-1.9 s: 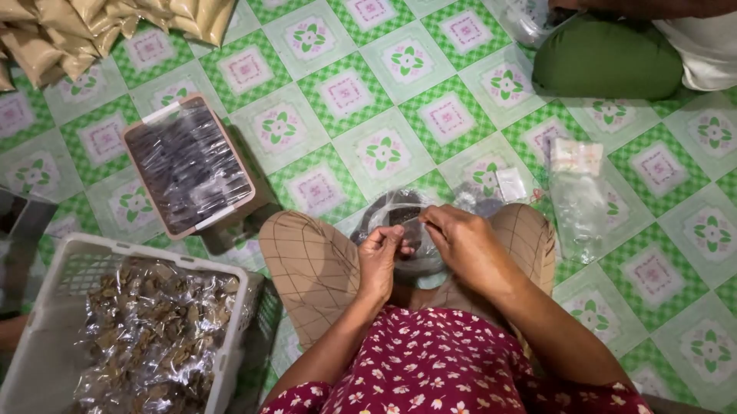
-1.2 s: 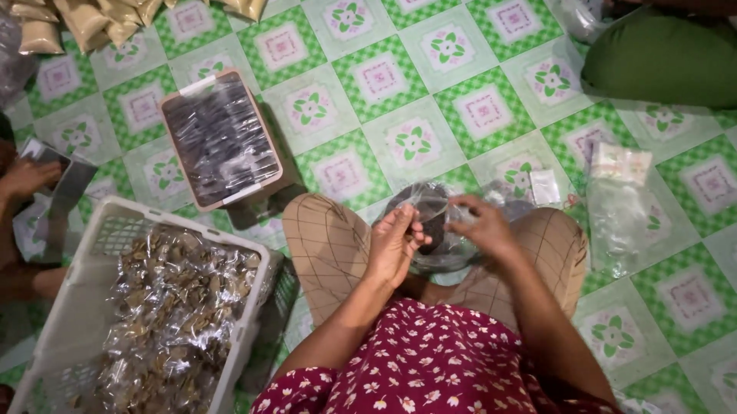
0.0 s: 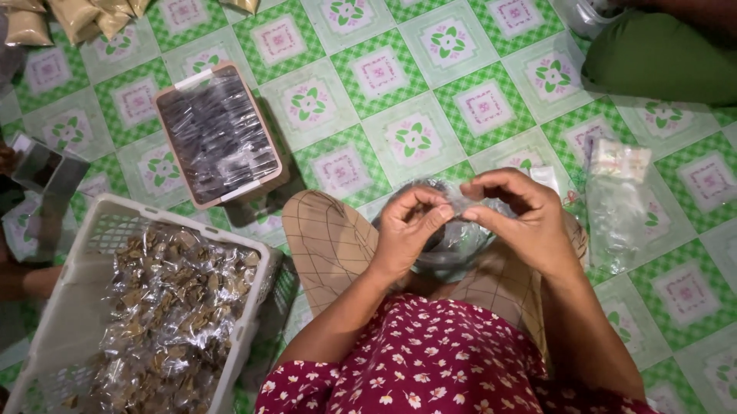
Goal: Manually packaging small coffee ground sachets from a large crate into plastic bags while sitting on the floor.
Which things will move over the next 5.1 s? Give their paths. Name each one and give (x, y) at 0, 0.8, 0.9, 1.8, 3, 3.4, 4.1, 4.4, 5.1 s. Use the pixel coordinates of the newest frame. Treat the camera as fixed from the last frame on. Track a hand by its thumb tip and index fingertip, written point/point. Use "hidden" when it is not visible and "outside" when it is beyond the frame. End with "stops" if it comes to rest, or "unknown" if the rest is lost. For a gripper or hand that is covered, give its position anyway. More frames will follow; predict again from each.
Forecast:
left hand: (453, 211)/(448, 205) (450, 212)/(439, 203) (453, 212)/(446, 198) (442, 205)/(441, 180) (439, 201)/(441, 183) (433, 196)/(447, 189) (449, 206)/(452, 183) (451, 201)/(454, 162) (455, 209)/(452, 209)
right hand: (460, 214)/(470, 185) (464, 217)/(464, 207) (468, 212)/(470, 207) (475, 206)/(474, 194) (473, 205)/(478, 200) (488, 210)/(487, 216) (490, 216)/(497, 182) (496, 208)/(512, 195) (477, 221)/(487, 218)

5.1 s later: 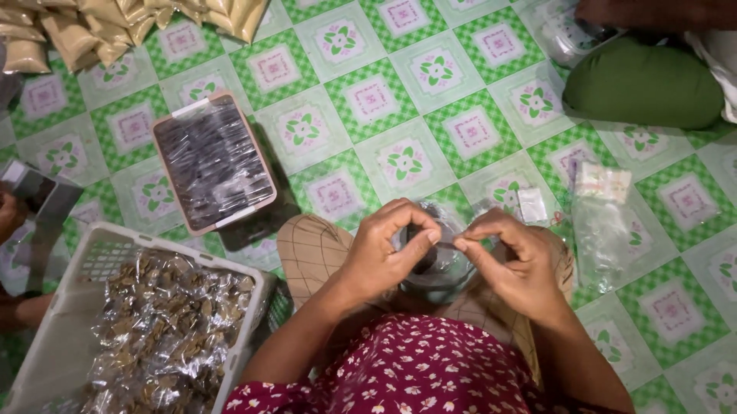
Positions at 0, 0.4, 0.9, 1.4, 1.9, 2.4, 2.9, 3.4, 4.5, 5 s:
small clear plastic sachet: (448, 238) (444, 246) (423, 261) (420, 266) (417, 261) (418, 253) (397, 243) (423, 250) stops
left hand: (438, 233)/(435, 232) (441, 247)/(437, 249) (414, 260)/(414, 261) (407, 267)/(409, 269) (412, 265)/(412, 270) (411, 261)/(411, 261) (396, 246)/(397, 246) (411, 255)/(417, 255) (414, 251)/(415, 253) (416, 253)/(418, 246)
right hand: (460, 244)/(470, 241) (452, 250)/(454, 249) (431, 259)/(429, 254) (429, 267)/(428, 261) (422, 267)/(419, 250) (423, 261)/(421, 255) (466, 252)/(464, 245) (432, 255)/(429, 245) (431, 254)/(428, 255) (435, 251)/(431, 252)

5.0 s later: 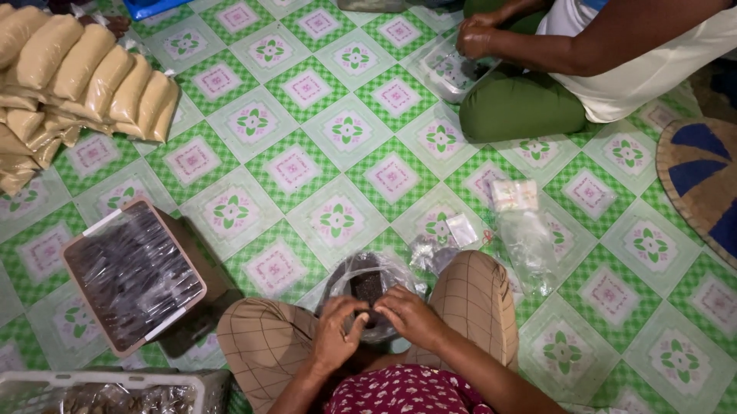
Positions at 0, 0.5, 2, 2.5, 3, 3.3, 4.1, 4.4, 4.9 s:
small clear plastic sachet: (372, 312) (374, 309) (381, 308) (375, 310) (374, 313) (374, 316) (116, 283) (150, 296) (143, 297)
left hand: (364, 316)/(365, 308) (371, 312)/(367, 305) (372, 316)/(375, 312) (370, 316)/(370, 313) (367, 320)/(371, 318) (362, 322)/(366, 320) (137, 290)/(138, 283) (163, 301)/(159, 299) (162, 304)/(157, 306)
right hand: (382, 309)/(378, 311) (381, 312)/(378, 311) (387, 316)/(379, 297) (383, 314)/(379, 310) (379, 320)/(377, 316) (384, 319)/(381, 316) (437, 297)/(438, 291) (442, 298)/(442, 294) (443, 288)/(441, 285)

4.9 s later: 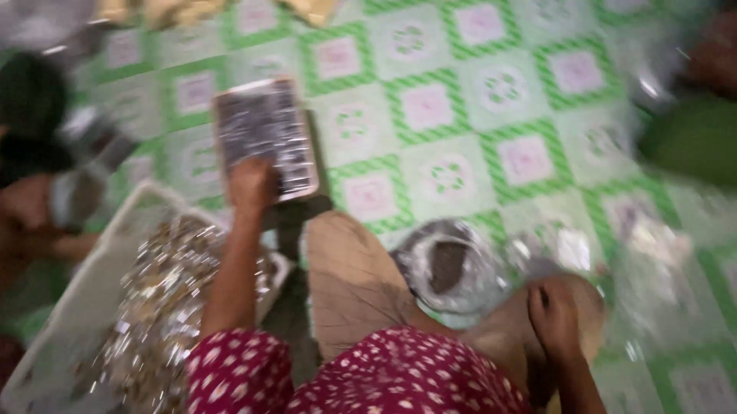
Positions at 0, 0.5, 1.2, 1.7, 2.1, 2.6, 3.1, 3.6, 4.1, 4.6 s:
small clear plastic sachet: hidden hidden hidden hidden (514, 232) (521, 233) (526, 239) (535, 263) (510, 271) (500, 264)
left hand: (271, 177)/(267, 177) (263, 172)/(264, 157) (279, 170)/(259, 148) (280, 175)/(260, 152) (276, 195)/(267, 181) (323, 218)/(319, 210) (375, 247)/(384, 232) (516, 270)/(509, 239) (507, 253)/(507, 247) (492, 248)/(488, 251)
right hand: (534, 293)/(533, 288) (539, 260)/(546, 260) (516, 249)/(522, 241) (514, 245)/(513, 243) (513, 247)/(511, 243) (521, 241)/(517, 237) (529, 242)/(530, 236) (555, 264)/(555, 263) (519, 286)/(521, 271) (513, 269)/(514, 273)

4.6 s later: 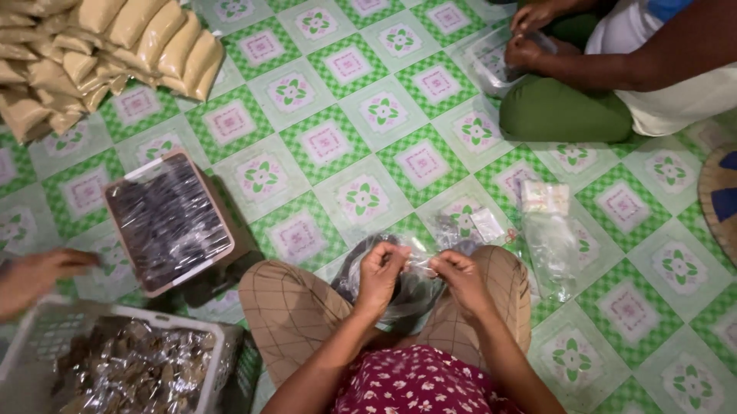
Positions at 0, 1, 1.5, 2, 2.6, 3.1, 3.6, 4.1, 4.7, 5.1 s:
small clear plastic sachet: (419, 261) (396, 280) (388, 273) (363, 293) (357, 283) (367, 285) (390, 278) (396, 274) stops
left hand: (406, 250)/(405, 253) (385, 275)/(389, 273) (374, 272)/(376, 267) (359, 284)/(363, 283) (352, 275)/(358, 273) (358, 269)/(360, 272) (377, 268)/(381, 269) (382, 268)/(386, 265) (387, 273)/(389, 267) (387, 277)/(390, 269)
right hand: (431, 262)/(433, 265) (402, 275)/(398, 278) (407, 265)/(398, 266) (392, 276)/(388, 269) (389, 285)/(382, 284) (388, 291)/(388, 286) (408, 278)/(403, 270) (410, 278)/(405, 272) stops

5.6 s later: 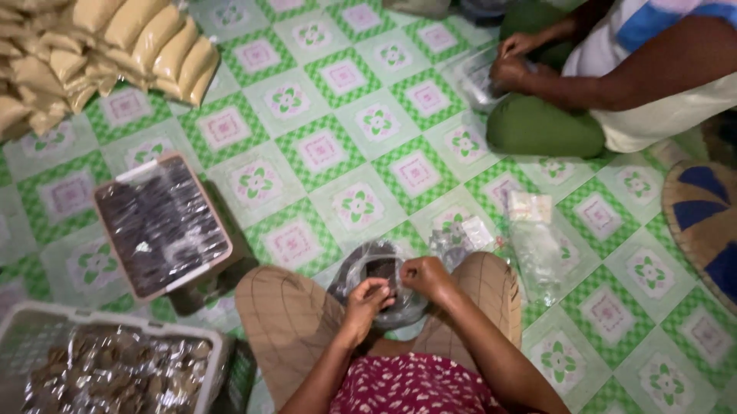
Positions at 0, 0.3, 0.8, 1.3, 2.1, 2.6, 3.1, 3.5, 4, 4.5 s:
right hand: (402, 282)/(402, 280) (407, 280)/(403, 278) (405, 278)/(403, 277) (402, 270)/(400, 269) (408, 281)/(405, 283) (411, 282)/(412, 286) (407, 281)/(404, 281) (417, 272)/(410, 267) (418, 270)/(411, 272) (404, 283)/(400, 283)

